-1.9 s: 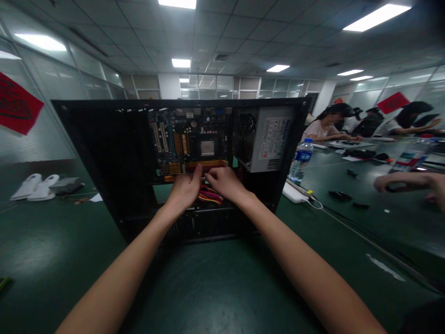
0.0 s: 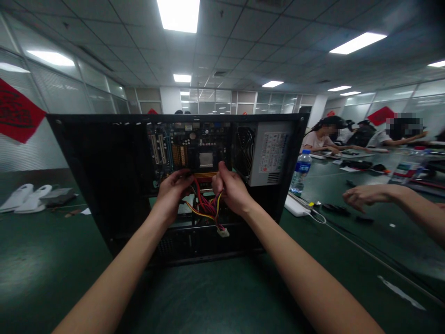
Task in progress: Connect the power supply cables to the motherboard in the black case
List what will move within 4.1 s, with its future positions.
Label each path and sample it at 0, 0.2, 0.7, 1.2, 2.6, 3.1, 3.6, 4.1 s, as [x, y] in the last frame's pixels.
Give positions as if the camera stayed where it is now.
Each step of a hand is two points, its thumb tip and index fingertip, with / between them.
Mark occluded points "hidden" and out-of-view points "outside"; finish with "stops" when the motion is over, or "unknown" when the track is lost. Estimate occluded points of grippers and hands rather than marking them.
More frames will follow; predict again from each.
multicolored power supply cable bundle: [205, 201] [204, 201] [201, 201] [196, 196] [193, 194] [193, 188] [202, 189] [201, 197]
left hand: [197, 177]/[191, 172] [193, 175]/[186, 169] [186, 174]/[180, 168] [185, 171]/[176, 168] [192, 179]/[187, 173] [192, 178]/[191, 173] [194, 180]/[188, 175] [198, 185]/[195, 178]
right hand: [219, 160]/[220, 189] [212, 159]/[219, 191] [198, 190]/[224, 198] [215, 208]/[212, 214] [187, 196]/[189, 199] [182, 223]/[181, 223] [188, 222]/[188, 226] [203, 216]/[194, 224]

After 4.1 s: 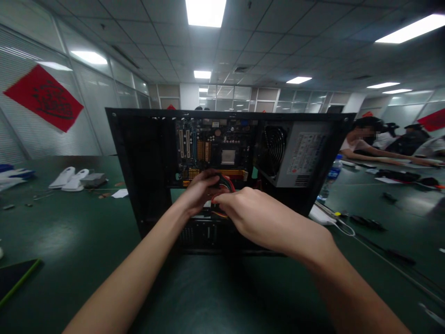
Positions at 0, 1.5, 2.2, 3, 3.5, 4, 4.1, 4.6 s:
multicolored power supply cable bundle: [224, 191] [227, 201] [216, 199] [215, 188] [210, 188] [217, 196] [218, 196] [234, 196]
left hand: [220, 179]/[217, 173] [227, 185]/[226, 185] [229, 215]/[232, 205] [199, 162]/[194, 167] [195, 159]/[196, 160] [215, 168]/[207, 171] [217, 170]/[209, 174] [214, 174]/[218, 164]
right hand: [227, 209]/[217, 215] [220, 187]/[208, 195] [211, 233]/[199, 243] [266, 157]/[283, 182] [217, 207]/[225, 221] [233, 201]/[236, 211] [228, 183]/[226, 195] [231, 170]/[224, 162]

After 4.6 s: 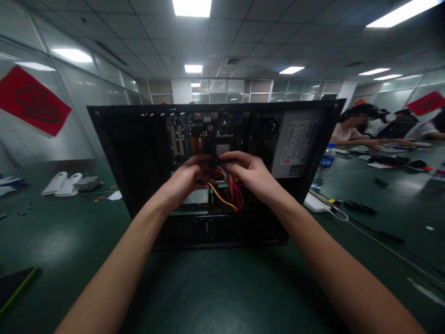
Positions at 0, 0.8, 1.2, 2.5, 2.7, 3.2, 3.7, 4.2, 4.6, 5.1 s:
multicolored power supply cable bundle: [229, 191] [222, 184] [219, 191] [217, 194] [216, 195] [218, 197] stops
left hand: [208, 170]/[211, 160] [206, 171]/[213, 161] [209, 175]/[216, 166] [210, 185]/[215, 187] [213, 185]/[216, 184] [213, 186]/[217, 183] [213, 186]/[217, 184] [211, 186]/[216, 181] [212, 186]/[215, 184] [212, 185]/[214, 184]
right hand: [225, 165]/[218, 158] [227, 164]/[216, 162] [224, 178]/[209, 171] [227, 185]/[227, 184] [227, 186]/[225, 184] [229, 189]/[226, 187] stops

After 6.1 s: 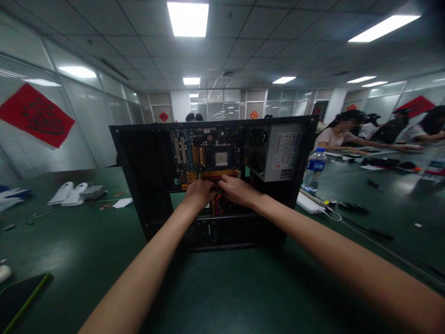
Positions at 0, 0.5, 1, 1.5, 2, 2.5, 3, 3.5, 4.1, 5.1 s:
left hand: [214, 191]/[215, 189] [213, 190]/[211, 194] [214, 193]/[213, 198] [213, 192]/[213, 198] [214, 192]/[214, 198] [214, 192]/[213, 198] [215, 191]/[217, 191] [218, 192]/[222, 195] [219, 192]/[223, 194] [216, 188]/[218, 190]
right hand: [224, 189]/[221, 189] [225, 193]/[222, 192] [226, 193]/[222, 192] [226, 193]/[222, 190] [224, 193]/[221, 191] [224, 193]/[222, 190] [224, 191]/[221, 189] [232, 190]/[227, 188] [234, 188]/[233, 191] [232, 188]/[232, 192]

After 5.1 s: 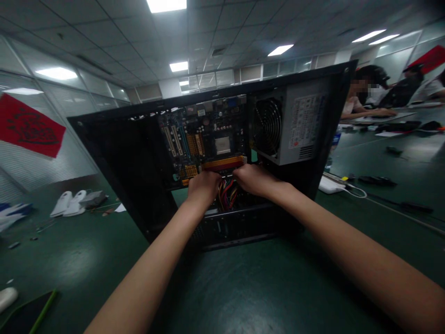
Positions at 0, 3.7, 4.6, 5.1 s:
multicolored power supply cable bundle: [227, 192] [237, 192] [243, 190] [232, 193]
left hand: [219, 180]/[221, 181] [227, 184]/[229, 182] [236, 188]/[236, 182] [231, 194]/[235, 186]

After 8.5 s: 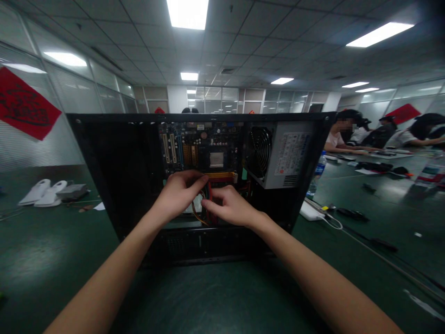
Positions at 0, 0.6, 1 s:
multicolored power supply cable bundle: [207, 202] [228, 201] [224, 200]
left hand: [208, 177]/[209, 181] [207, 207]/[198, 219] [200, 198]/[202, 200]
right hand: [201, 201]/[210, 209] [224, 168]/[227, 185] [221, 170]/[230, 183]

